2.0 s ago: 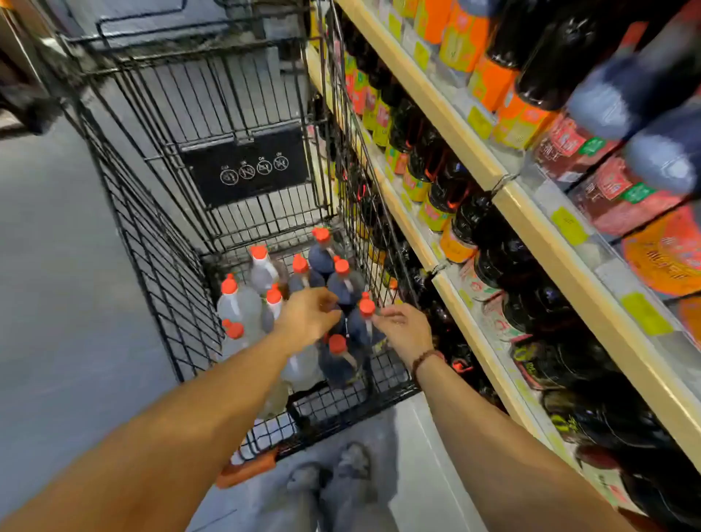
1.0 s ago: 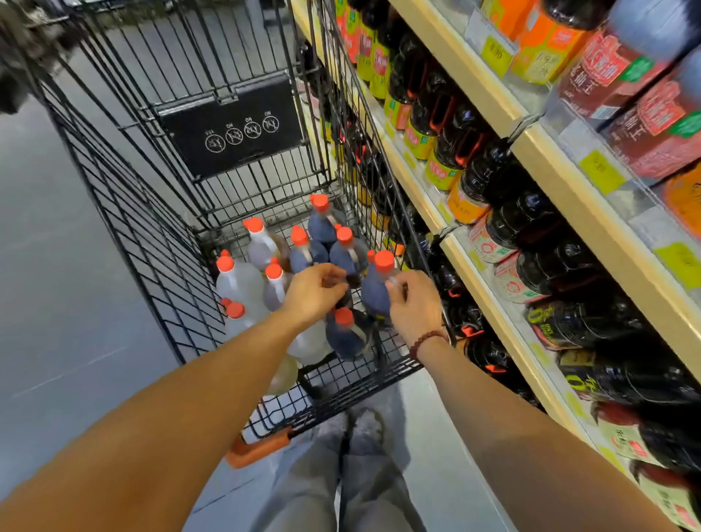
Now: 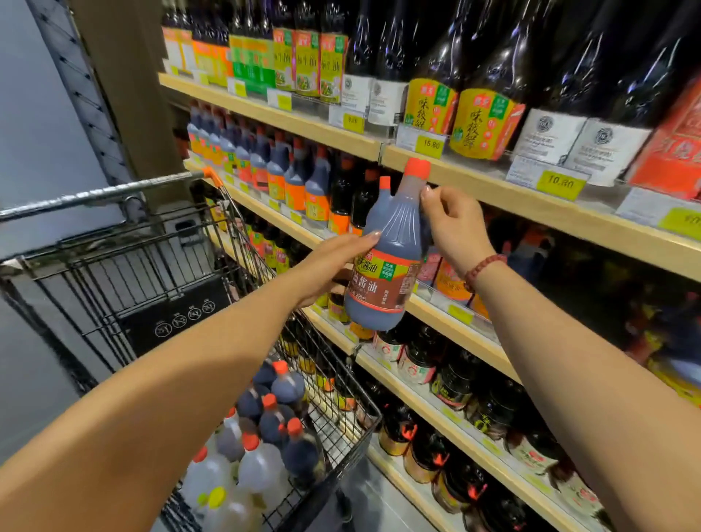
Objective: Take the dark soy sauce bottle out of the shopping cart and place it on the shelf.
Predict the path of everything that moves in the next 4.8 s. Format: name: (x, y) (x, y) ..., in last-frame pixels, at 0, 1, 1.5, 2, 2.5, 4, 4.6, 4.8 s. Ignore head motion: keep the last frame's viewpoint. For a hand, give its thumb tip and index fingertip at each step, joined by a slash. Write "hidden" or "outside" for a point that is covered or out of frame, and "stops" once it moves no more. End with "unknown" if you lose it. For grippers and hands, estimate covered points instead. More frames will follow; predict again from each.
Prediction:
dark soy sauce bottle with red cap: (389, 255) (537, 363) (591, 330) (586, 305) (582, 310) (583, 279) (581, 287) (581, 287)
left hand: (379, 235)/(384, 247) (545, 358)/(522, 341) (605, 328)/(570, 305) (587, 317)/(566, 286) (575, 331)/(561, 296) (567, 291)/(571, 262) (570, 307)/(560, 296) (541, 311)/(536, 300)
right hand: (424, 185)/(424, 213) (539, 338)/(573, 316) (602, 312)/(605, 319) (591, 303)/(618, 294) (576, 316)/(609, 305) (576, 283)/(593, 277) (590, 299)/(597, 295) (565, 298)/(571, 296)

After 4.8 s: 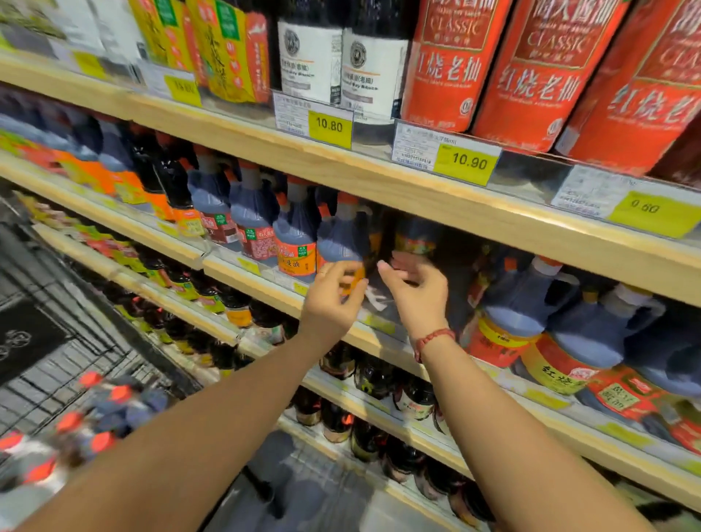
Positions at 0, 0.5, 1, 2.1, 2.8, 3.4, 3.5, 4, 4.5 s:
dark soy sauce bottle with red cap: hidden hidden (101, 494) (110, 487) (8, 442) outside outside (109, 217) (306, 307)
left hand: (364, 281)/(360, 268) (183, 333)/(175, 324) (34, 437)/(26, 436) (97, 503)/(91, 486) (46, 423)/(58, 411) outside outside (160, 205)/(181, 190) (334, 311)/(316, 281)
right hand: (382, 262)/(391, 258) (229, 307)/(240, 299) (116, 402)/(125, 388) (121, 487)/(125, 471) (44, 376)/(49, 364) outside outside (102, 40)/(128, 85) (334, 312)/(359, 277)

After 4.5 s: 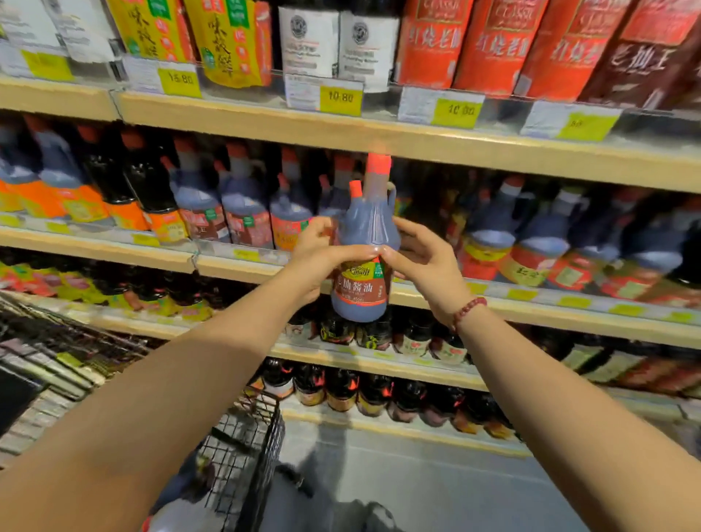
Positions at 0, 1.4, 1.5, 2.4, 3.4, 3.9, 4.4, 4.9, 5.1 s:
dark soy sauce bottle with red cap: (366, 248) (412, 217) (412, 217) (401, 209) (407, 202) stops
left hand: (374, 255)/(351, 235) (424, 229)/(391, 212) (421, 231)/(393, 215) (396, 214)/(374, 194) (396, 224)/(389, 211) (289, 273)/(273, 269) (108, 398)/(92, 402) (128, 492)/(113, 490) (134, 489)/(114, 488)
right hand: (380, 252)/(388, 222) (423, 225)/(426, 202) (421, 226)/(426, 203) (404, 214)/(414, 192) (403, 220)/(409, 209) (308, 262)/(308, 248) (145, 362)/(145, 346) (155, 452)/(155, 436) (151, 473)/(151, 455)

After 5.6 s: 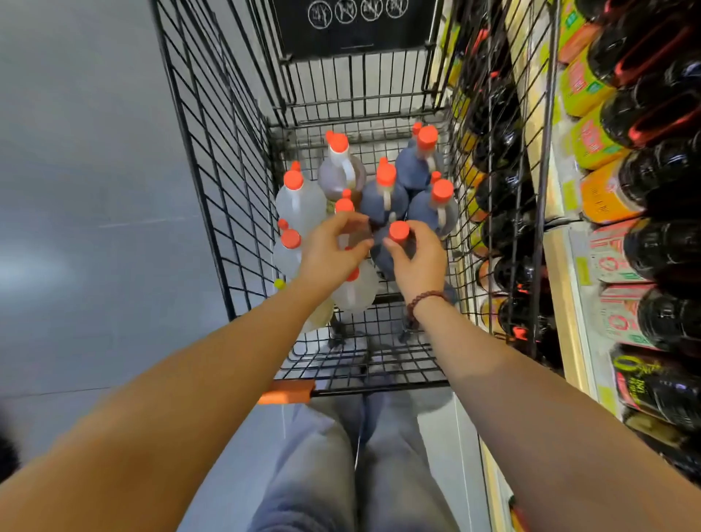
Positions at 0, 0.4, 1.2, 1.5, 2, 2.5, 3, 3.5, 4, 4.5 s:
dark soy sauce bottle with red cap and uncapped spout: (392, 251) (401, 245) hidden hidden hidden hidden outside hidden hidden outside
left hand: (369, 241)/(365, 221) (359, 238)/(351, 224) unknown
right hand: (386, 238)/(394, 229) (404, 234)/(412, 222) unknown

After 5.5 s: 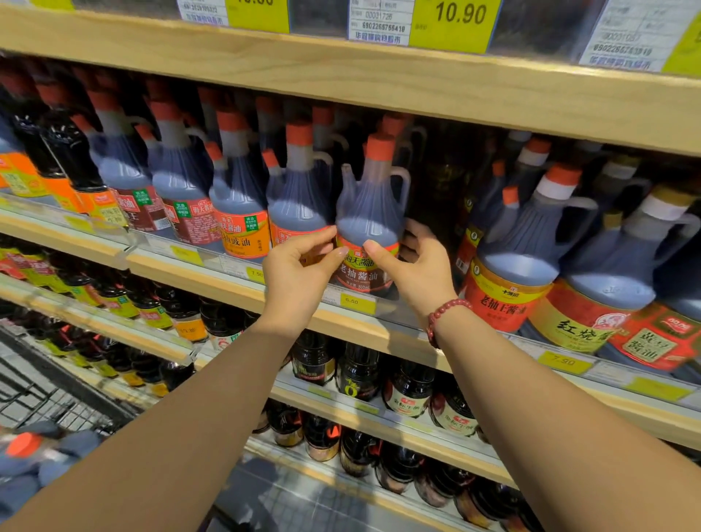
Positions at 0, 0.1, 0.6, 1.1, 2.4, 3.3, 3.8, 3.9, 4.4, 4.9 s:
dark soy sauce bottle with red cap: outside outside outside outside (39, 461) outside outside outside outside (322, 355)
left hand: (342, 251)/(333, 224) (335, 259)/(326, 238) (245, 243)/(237, 227) outside (32, 496)/(22, 493) outside outside outside (29, 263)/(106, 230) (335, 357)/(335, 309)
right hand: (366, 242)/(394, 215) (371, 245)/(399, 222) (249, 250)/(273, 231) outside (46, 471)/(54, 464) outside outside outside (125, 61)/(70, 102) (376, 244)/(372, 244)

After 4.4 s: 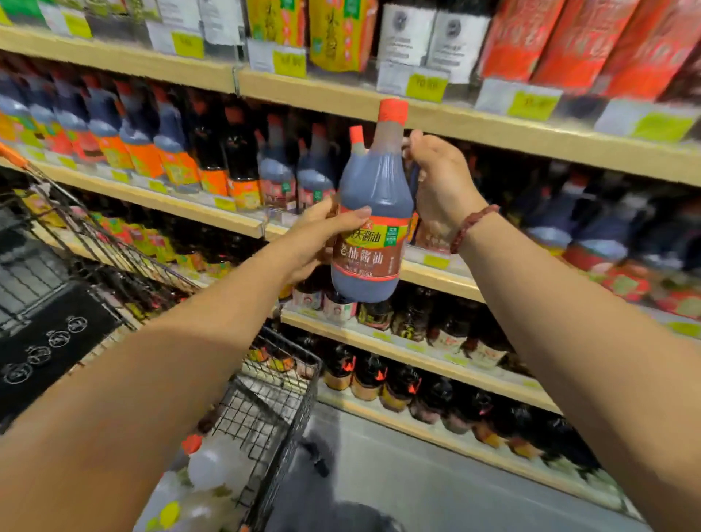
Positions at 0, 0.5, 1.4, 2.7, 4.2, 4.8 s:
dark soy sauce bottle with red cap: (372, 214) (478, 265) (509, 226) (510, 206) stops
left hand: (369, 217)/(369, 205) (478, 266)/(458, 252) (496, 237)/(489, 224) (506, 221)/(487, 205) (480, 242)/(486, 212) (470, 254)/(493, 208)
right hand: (408, 134)/(397, 154) (491, 216)/(485, 216) (503, 241)/(511, 215) (497, 233)/(525, 200) (509, 251)/(512, 211) (501, 260)/(503, 211)

